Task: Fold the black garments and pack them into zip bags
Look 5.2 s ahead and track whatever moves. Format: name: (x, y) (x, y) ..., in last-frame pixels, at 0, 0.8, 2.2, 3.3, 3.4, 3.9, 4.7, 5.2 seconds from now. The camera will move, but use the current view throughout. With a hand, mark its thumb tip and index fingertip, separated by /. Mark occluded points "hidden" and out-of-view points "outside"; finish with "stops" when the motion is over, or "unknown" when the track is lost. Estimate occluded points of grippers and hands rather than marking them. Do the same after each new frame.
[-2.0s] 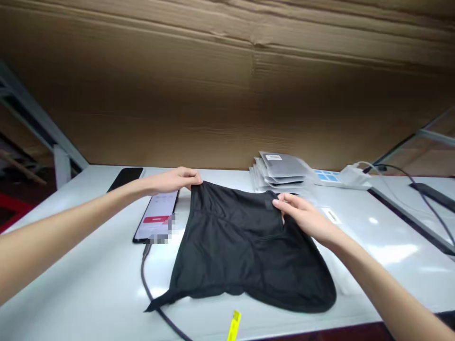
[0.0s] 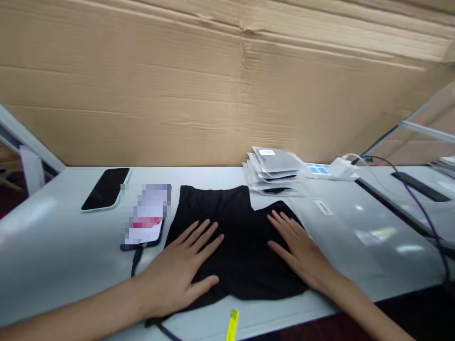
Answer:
black garment: (235, 246) (229, 254) (245, 251) (243, 253) (239, 252) (235, 255) (237, 251) (235, 247)
left hand: (215, 280)/(225, 238) (213, 212)/(219, 198) (280, 218)/(272, 218) (189, 291)/(188, 283) (175, 300)/(175, 296) (158, 282)/(166, 290) (153, 265)/(164, 272) (152, 260)/(150, 271)
right hand: (268, 241)/(266, 216) (294, 208)/(288, 203) (316, 226)/(306, 208) (303, 299)/(291, 284) (301, 295)/(288, 282) (289, 297)/(278, 286) (298, 287)/(295, 297) (308, 287)/(302, 293)

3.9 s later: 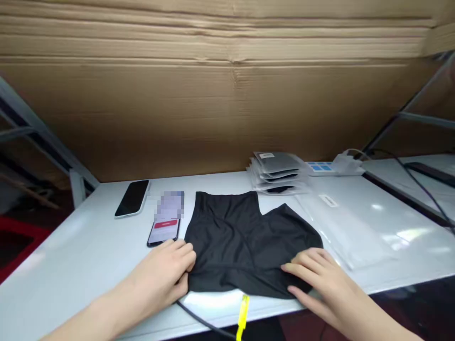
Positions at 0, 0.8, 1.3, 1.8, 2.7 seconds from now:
black garment: (242, 246) (243, 242) (241, 239) (240, 240) (234, 239)
left hand: (179, 270)/(185, 276) (174, 254)/(183, 260) (173, 250)/(172, 259) (177, 250)/(176, 257) (170, 249)/(172, 258)
right hand: (293, 282)/(282, 272) (301, 274)/(298, 281) (311, 274)/(305, 278) (313, 272)/(306, 276) (316, 264)/(316, 272)

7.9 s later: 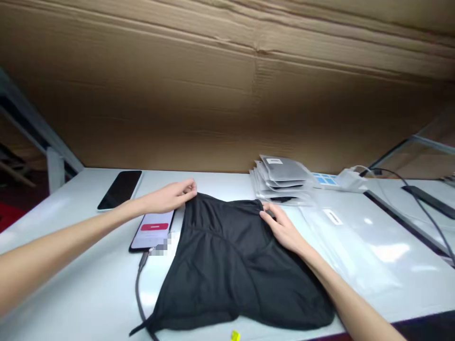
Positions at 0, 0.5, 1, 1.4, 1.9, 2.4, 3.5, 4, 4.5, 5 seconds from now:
black garment: (238, 265) (239, 265) (238, 260) (236, 261) (234, 256) (237, 264) (240, 257) (242, 258) (242, 243) (241, 243)
left hand: (198, 191)/(194, 198) (202, 199)/(195, 199) (197, 201)/(195, 205) (191, 203)/(191, 206) (194, 191)/(192, 195) (180, 228)/(184, 235) (195, 261)/(193, 259) (149, 285)/(161, 297) (177, 241)/(180, 244) (210, 315)/(233, 271)
right hand: (261, 211)/(261, 215) (260, 210)/(261, 211) (264, 203)/(257, 205) (250, 210)/(245, 203) (250, 202)/(253, 202) (274, 228)/(266, 232) (286, 270)/(277, 263) (326, 313)/(312, 304) (312, 246)/(309, 248) (286, 291)/(277, 252)

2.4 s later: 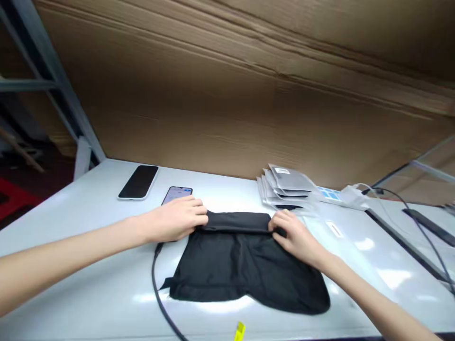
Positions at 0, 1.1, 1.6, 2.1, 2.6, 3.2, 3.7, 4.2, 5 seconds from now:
black garment: (245, 260) (251, 253) (250, 256) (251, 242) (250, 242) (247, 243) (242, 251) (254, 253) (258, 250)
left hand: (195, 222)/(198, 229) (211, 251)/(208, 250) (167, 269)/(175, 282) (194, 232)/(194, 236) (221, 303)/(243, 266) (216, 201)/(215, 201) (203, 246)/(207, 248) (200, 278)/(218, 254) (194, 221)/(202, 228)
right hand: (280, 232)/(273, 234) (292, 269)/(284, 263) (327, 316)/(315, 307) (316, 252)/(312, 255) (290, 292)/(283, 255) (265, 217)/(259, 208) (287, 251)/(274, 248) (293, 294)/(281, 275) (207, 269)/(201, 266)

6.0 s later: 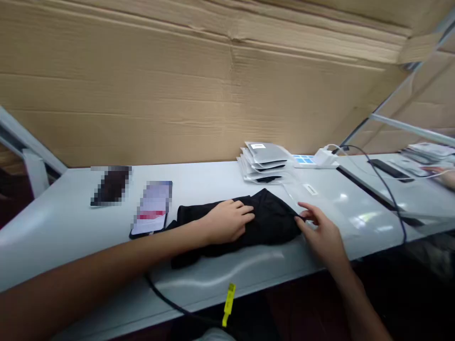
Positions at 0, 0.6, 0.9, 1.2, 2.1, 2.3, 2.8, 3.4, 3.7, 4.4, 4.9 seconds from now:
black garment: (249, 225) (237, 230) (246, 234) (246, 228) (229, 235) (229, 236) (233, 220) (237, 237) (240, 248) (222, 279) (219, 280)
frosted zip bag: (326, 208) (326, 208) (326, 208) (326, 208) (326, 208) (326, 208) (326, 208) (326, 208) (327, 215) (259, 231) (253, 231)
left hand: (245, 225)/(253, 219) (227, 214)/(228, 218) (244, 234)/(250, 230) (230, 239)/(237, 234) (202, 237)/(207, 232) (207, 236)/(202, 238) (224, 241)/(215, 244) (233, 219)/(240, 219) (238, 227)/(242, 224) (238, 242)/(240, 242) (239, 245)/(239, 247)
right hand: (299, 216)/(297, 204) (270, 229)/(262, 216) (261, 249)/(261, 253) (274, 223)/(275, 217) (252, 241)/(248, 232) (243, 259)/(240, 234) (251, 240)/(234, 226) (288, 234)/(287, 218) (305, 212)/(299, 202) (262, 251)/(250, 229) (258, 253)/(245, 233)

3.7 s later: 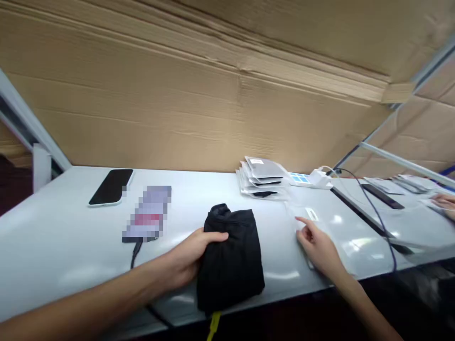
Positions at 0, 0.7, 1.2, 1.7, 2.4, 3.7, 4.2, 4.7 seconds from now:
black garment: (231, 260) (211, 290) (208, 289) (215, 306) (208, 306) (207, 269) (206, 263) (218, 260)
frosted zip bag: (318, 234) (250, 243) (245, 243) (258, 250) (263, 260) (243, 241) (234, 243) (231, 252)
left hand: (231, 239)/(235, 236) (230, 253)/(231, 254) (231, 255)/(231, 258) (242, 275)/(246, 275) (243, 257)/(245, 270) (219, 224)/(224, 227) (218, 239)/(220, 231) (220, 248)/(221, 249)
right hand: (297, 230)/(291, 219) (252, 264)/(243, 241) (249, 265)/(237, 244) (255, 269)/(244, 254) (246, 289)/(229, 278) (250, 273)/(256, 307) (244, 269)/(251, 304) (242, 269)/(247, 305)

